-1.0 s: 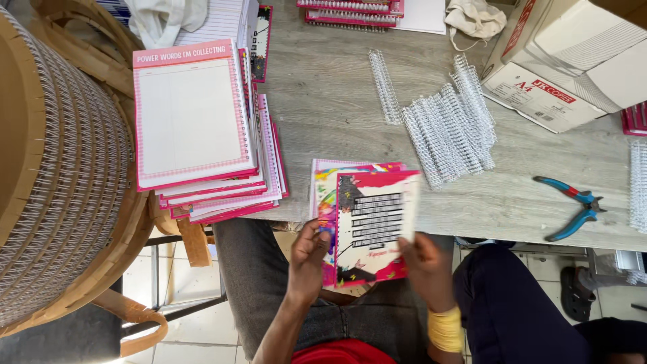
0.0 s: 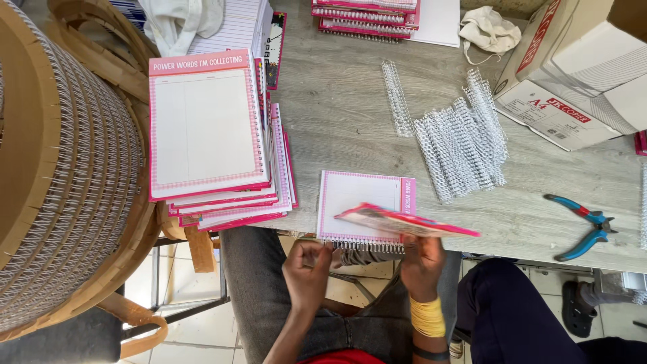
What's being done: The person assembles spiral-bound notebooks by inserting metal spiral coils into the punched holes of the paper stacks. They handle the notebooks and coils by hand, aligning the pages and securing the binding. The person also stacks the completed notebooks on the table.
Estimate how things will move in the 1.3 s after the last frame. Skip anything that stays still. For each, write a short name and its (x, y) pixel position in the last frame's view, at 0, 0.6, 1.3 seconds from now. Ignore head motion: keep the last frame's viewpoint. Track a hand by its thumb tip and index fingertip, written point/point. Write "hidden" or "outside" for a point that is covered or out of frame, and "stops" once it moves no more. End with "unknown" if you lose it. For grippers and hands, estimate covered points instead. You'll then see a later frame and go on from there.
pink illustrated notebook covers: (406, 221) (490, 247) (432, 244)
pink-bordered page stack with spiral coil: (364, 205) (390, 248) (336, 231)
left hand: (328, 252)/(323, 259) (371, 283)/(371, 274) (355, 263)/(349, 258)
right hand: (409, 243)/(414, 232) (480, 280)/(495, 264) (449, 280)/(450, 261)

